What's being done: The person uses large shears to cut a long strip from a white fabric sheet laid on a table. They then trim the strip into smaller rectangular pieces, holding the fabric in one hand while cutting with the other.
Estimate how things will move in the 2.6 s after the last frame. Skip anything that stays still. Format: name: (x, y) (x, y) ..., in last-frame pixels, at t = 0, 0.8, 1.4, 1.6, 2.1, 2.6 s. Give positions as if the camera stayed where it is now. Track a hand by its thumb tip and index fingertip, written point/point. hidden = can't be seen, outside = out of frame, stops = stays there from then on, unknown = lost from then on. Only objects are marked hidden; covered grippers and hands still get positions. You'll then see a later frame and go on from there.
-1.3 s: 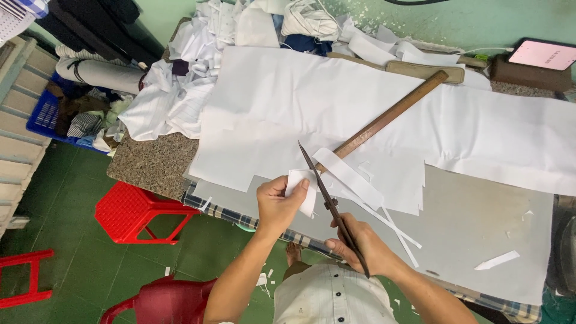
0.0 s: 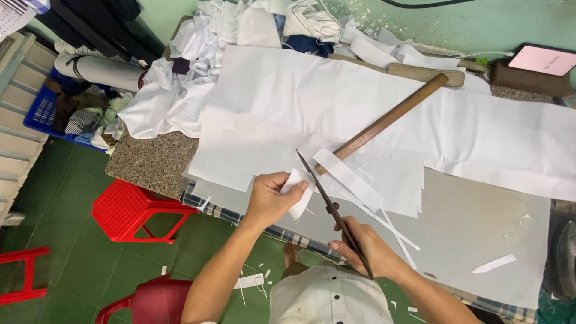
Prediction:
large dark metal shears: (332, 209) (333, 212) (331, 214) (331, 213) (329, 214) (344, 208)
left hand: (304, 185)/(282, 199) (302, 185)/(281, 195) (302, 188)/(271, 192) (301, 188)/(279, 197) (300, 189)/(274, 195) (307, 175)/(312, 174)
right hand: (332, 244)/(334, 233) (333, 247)/(337, 236) (333, 248)/(338, 240) (332, 248)/(337, 240) (332, 247)/(337, 241) (344, 243)/(349, 239)

